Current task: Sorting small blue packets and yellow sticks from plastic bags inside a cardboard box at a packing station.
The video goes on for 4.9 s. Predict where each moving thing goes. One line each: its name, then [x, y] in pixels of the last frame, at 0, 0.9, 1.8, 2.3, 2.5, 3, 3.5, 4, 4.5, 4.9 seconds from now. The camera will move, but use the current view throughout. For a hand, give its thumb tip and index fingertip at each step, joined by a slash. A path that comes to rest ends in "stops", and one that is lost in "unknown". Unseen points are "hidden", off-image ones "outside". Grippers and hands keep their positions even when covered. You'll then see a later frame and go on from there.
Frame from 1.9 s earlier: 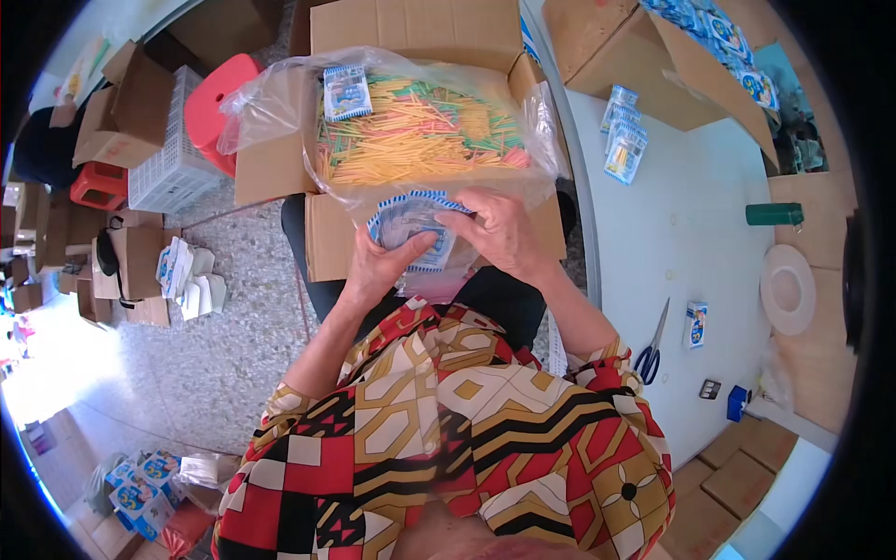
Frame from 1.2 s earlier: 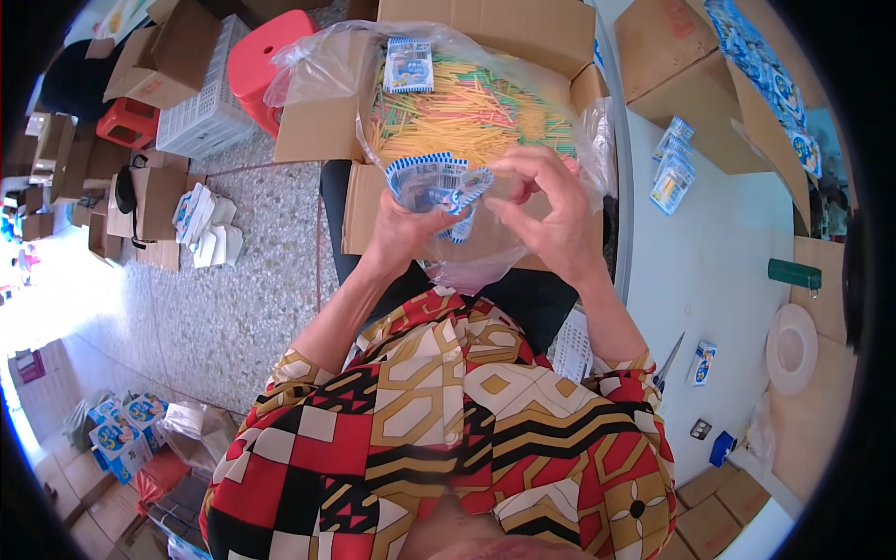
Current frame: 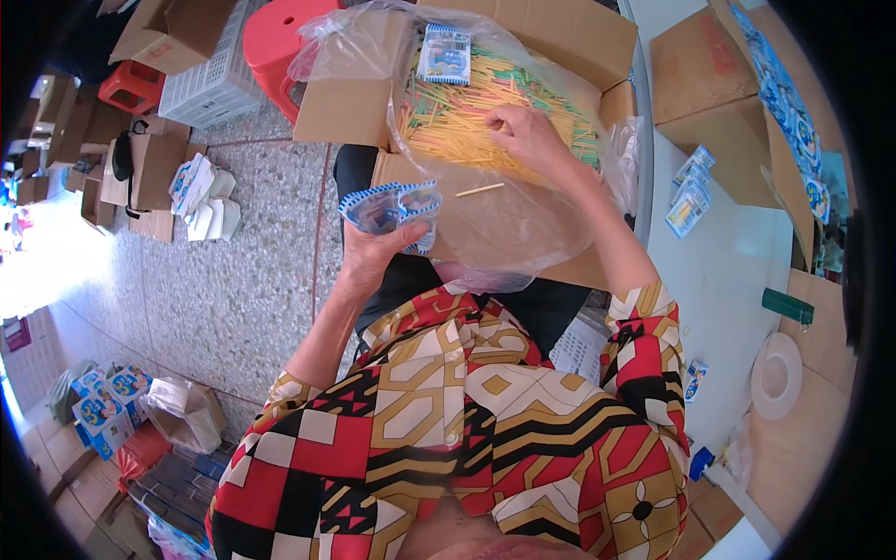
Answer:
stack of empty blue packets: [375, 210] [377, 200] [424, 183] [473, 164] [479, 163] [471, 159] [396, 143] [397, 148] [429, 164] [442, 167]
small blue packet: [419, 207] [425, 199] [472, 187] [516, 176] [524, 176] [519, 183] [450, 156] [451, 163] [477, 181] [490, 187]
bunch of yellow sticks: hidden [474, 112] [526, 98] [584, 130] [567, 139] [532, 153] [455, 120] [456, 129] [485, 152] [498, 157]
few yellow sticks: hidden hidden hidden hidden hidden hidden hidden hidden [555, 101] [526, 154]
left hand: [426, 230]/[412, 199] [424, 220]/[416, 192] [473, 208]/[465, 178] [508, 190]/[504, 159] [516, 188]/[509, 157] [521, 195]/[509, 148] [459, 167]/[439, 125] [455, 173]/[442, 132] [473, 191]/[462, 153] [488, 197]/[478, 158]
right hand: [494, 131]/[494, 122] [480, 118]/[466, 98] [517, 101]/[519, 97] [580, 129]/[577, 121] [557, 144]/[559, 134] [592, 147]/[576, 116] [514, 135]/[509, 128] [499, 135]/[493, 129] [554, 115]/[545, 106] [526, 165]/[518, 150]

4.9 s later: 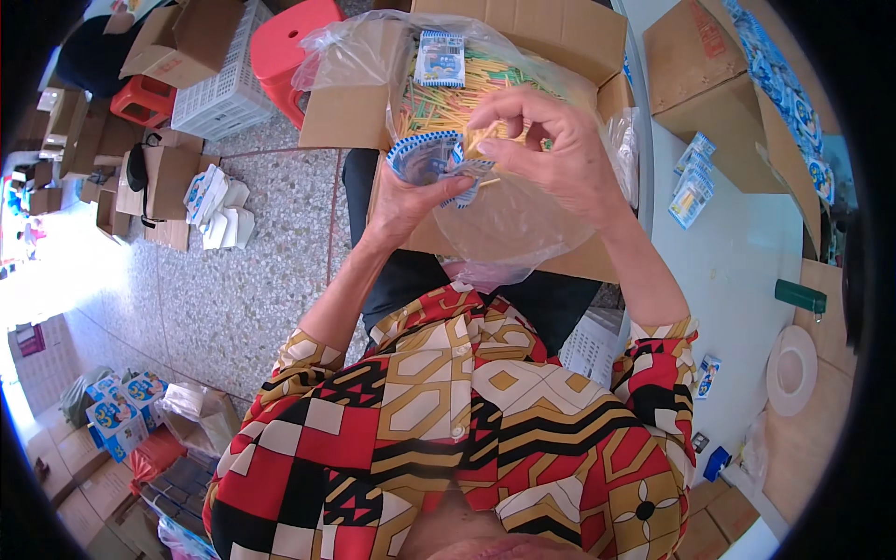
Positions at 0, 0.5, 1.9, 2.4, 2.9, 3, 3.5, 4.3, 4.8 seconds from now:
stack of empty blue packets: [423, 158] [447, 156] [530, 161] [478, 176] [416, 184] [405, 183] [359, 190] [344, 180] [376, 174]
small blue packet: [470, 175] [489, 180] [682, 187] [681, 208] stops
small blue packet: hidden hidden hidden [513, 179] [465, 181] [452, 179] [398, 176] [384, 169] [419, 169]
bunch of yellow sticks: [475, 146] [499, 153] hidden hidden hidden hidden hidden hidden hidden
few yellow sticks: [490, 136] [512, 154] hidden hidden hidden hidden hidden hidden hidden
left hand: [467, 183]/[457, 148] [492, 193]/[483, 149] [540, 177]/[537, 150] [499, 195]/[501, 173] [465, 202]/[459, 173] [455, 200]/[446, 171] [407, 199]/[394, 171] [393, 190]/[381, 163] [426, 187]/[415, 161]
right hand: [492, 146]/[482, 133] [523, 159]/[509, 138] [695, 179]/[698, 164] [528, 173]/[532, 156] [516, 188]/[512, 148] [526, 185]/[523, 147] [475, 190]/[478, 185] [505, 132]/[504, 127] [526, 157]/[525, 149]

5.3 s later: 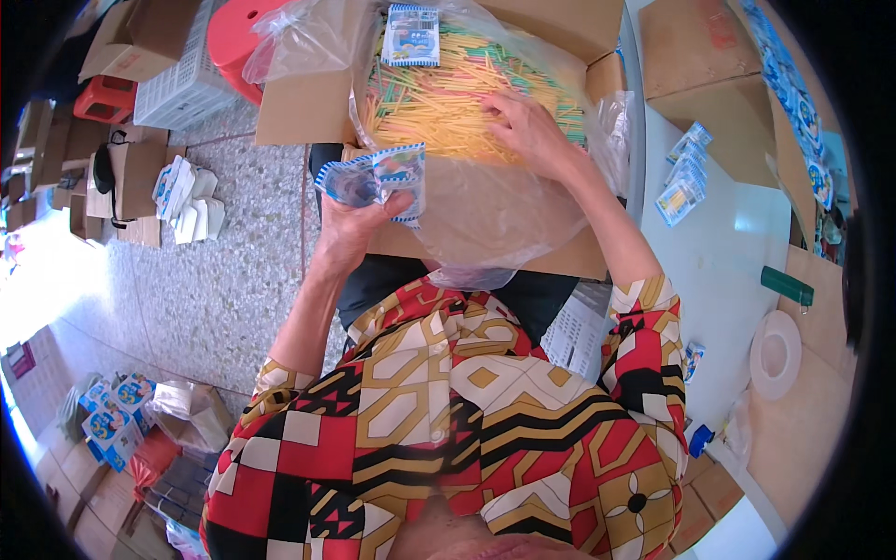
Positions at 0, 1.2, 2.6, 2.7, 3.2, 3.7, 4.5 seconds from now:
stack of empty blue packets: [350, 183] [343, 188] [359, 179] [353, 181] [358, 178] [366, 178] [382, 181]
small blue packet: [402, 175] [395, 183] [418, 179] [413, 180] [416, 178] [425, 179] [443, 192]
bunch of yellow sticks: hidden [494, 107] [423, 155] [419, 155] [420, 154] [430, 155] [451, 161]
left hand: [407, 198]/[396, 168] [403, 206]/[391, 171] [418, 198]/[412, 163] [409, 195]/[403, 162] [410, 198]/[404, 161] [419, 200]/[411, 161] [438, 207]/[431, 164]
right hand: [494, 127]/[491, 114] [482, 111]/[481, 112] [505, 86]/[493, 69] [501, 101]/[496, 90] [513, 108]/[512, 102] [508, 110]/[507, 101] [509, 170]/[494, 138]

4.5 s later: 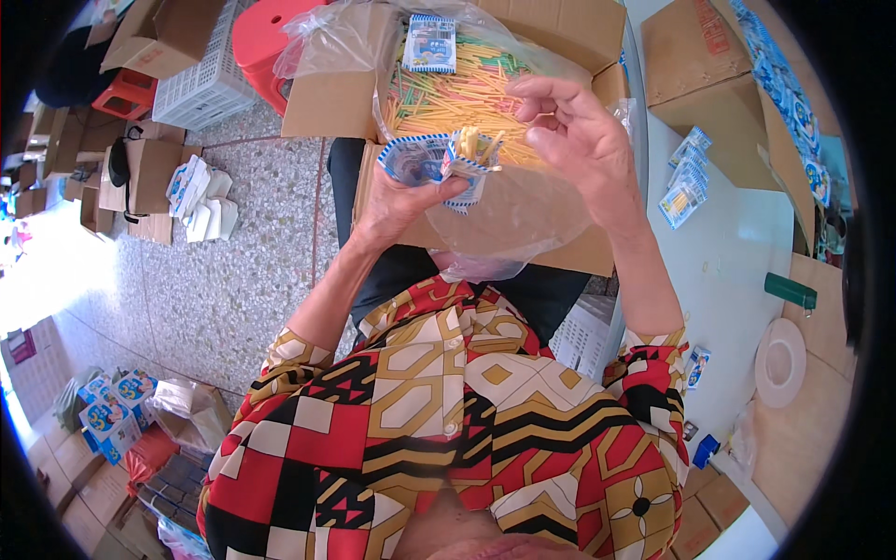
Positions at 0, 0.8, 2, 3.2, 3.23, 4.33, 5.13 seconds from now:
stack of empty blue packets: [412, 161] [530, 177] [465, 183] [447, 181] [448, 182] [433, 189] [359, 167]
small blue packet: [468, 171] [709, 195] [676, 206] stops
small blue packet: hidden hidden [510, 204] [484, 207] [485, 208] [477, 189] [411, 159]
bunch of yellow sticks: [475, 144] [709, 198] hidden hidden hidden hidden hidden
left hand: [463, 184]/[456, 147] [541, 185]/[537, 165] [499, 200]/[495, 178] [487, 204]/[481, 185] [486, 207]/[479, 189] [475, 209]/[473, 190] [408, 181]/[399, 160]
right hand: [530, 142]/[517, 114] [731, 214]/[731, 205] [547, 191]/[554, 163] [515, 223]/[510, 208] [515, 226]/[508, 213] [492, 200]/[488, 189] [506, 87]/[512, 84]

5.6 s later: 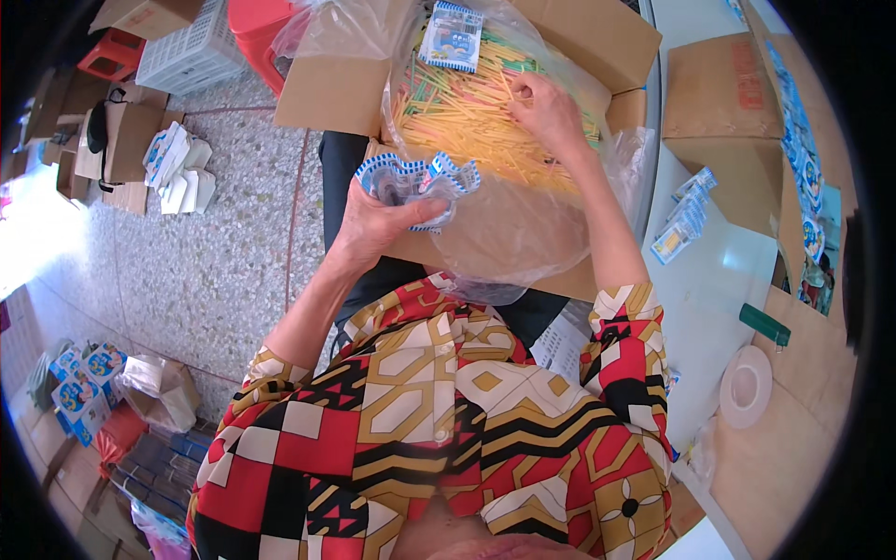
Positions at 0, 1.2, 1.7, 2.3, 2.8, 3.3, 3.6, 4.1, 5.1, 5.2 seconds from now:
stack of empty blue packets: [392, 182] [394, 190] [393, 185] [422, 190] [451, 190] [446, 200] [451, 199] [460, 197] [416, 188] [412, 187]
small blue packet: [451, 182] [455, 193] [453, 189] [478, 197] [508, 203] [512, 211] [511, 209] [510, 206] [477, 192] [474, 190]
bunch of yellow sticks: hidden hidden hidden [533, 156] [602, 173] [586, 182] [587, 187] [566, 200] [508, 186] [503, 185]
left hand: [440, 207]/[433, 180] [443, 214]/[438, 186] [441, 210]/[435, 182] [472, 221]/[467, 193] [496, 221]/[493, 192] [495, 231]/[495, 198] unknown
right hand: [515, 99]/[519, 91] [498, 94]/[495, 84] [501, 90]/[498, 85] [526, 160]/[523, 156] [601, 172]/[591, 163] [582, 186]/[572, 174] [583, 190]/[574, 180] [551, 216]/[550, 201] [501, 98]/[500, 96] [499, 98]/[497, 96]

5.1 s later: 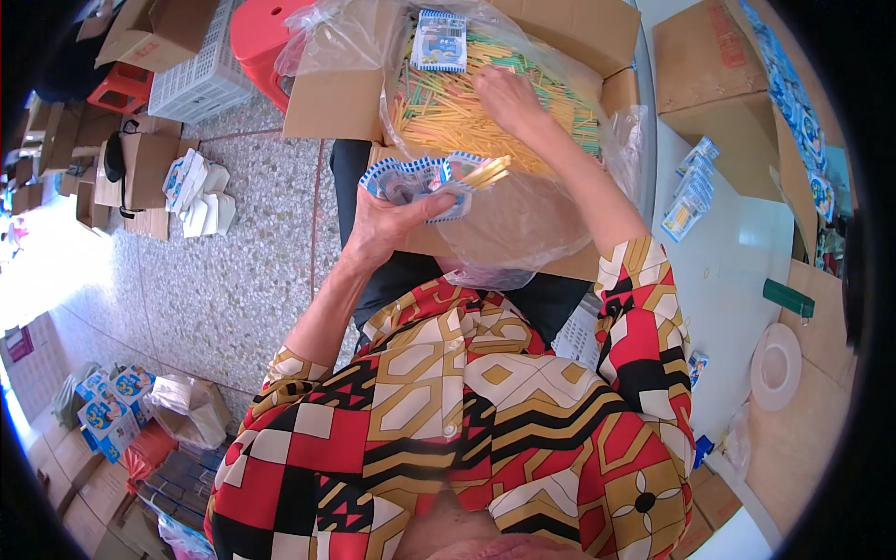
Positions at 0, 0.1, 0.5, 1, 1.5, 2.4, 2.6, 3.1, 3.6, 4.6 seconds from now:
stack of empty blue packets: [400, 184] [396, 183] [404, 187] [442, 195] [447, 190] [493, 179] [522, 182] [574, 219] [592, 224] [609, 234]
small blue packet: [459, 180] [456, 179] [466, 183] [497, 195] [504, 204] [552, 204] [578, 203] [727, 253] [692, 234] [699, 254]
bunch of yellow sticks: [488, 170] [484, 170] [493, 174] [527, 188] [532, 178] [567, 164] [592, 171] [729, 232] [696, 227] [706, 251]
few yellow sticks: hidden hidden [505, 76] [548, 163] [560, 165] hidden hidden hidden hidden hidden
right hand: [484, 90]/[483, 89] [482, 91]/[481, 89] [508, 83]/[502, 72] [545, 175]/[535, 157] [565, 166]/[533, 157] [602, 192]/[586, 162] [605, 202]/[599, 182] [735, 250]/[735, 237] [708, 234]/[707, 226] [712, 262]/[713, 255]

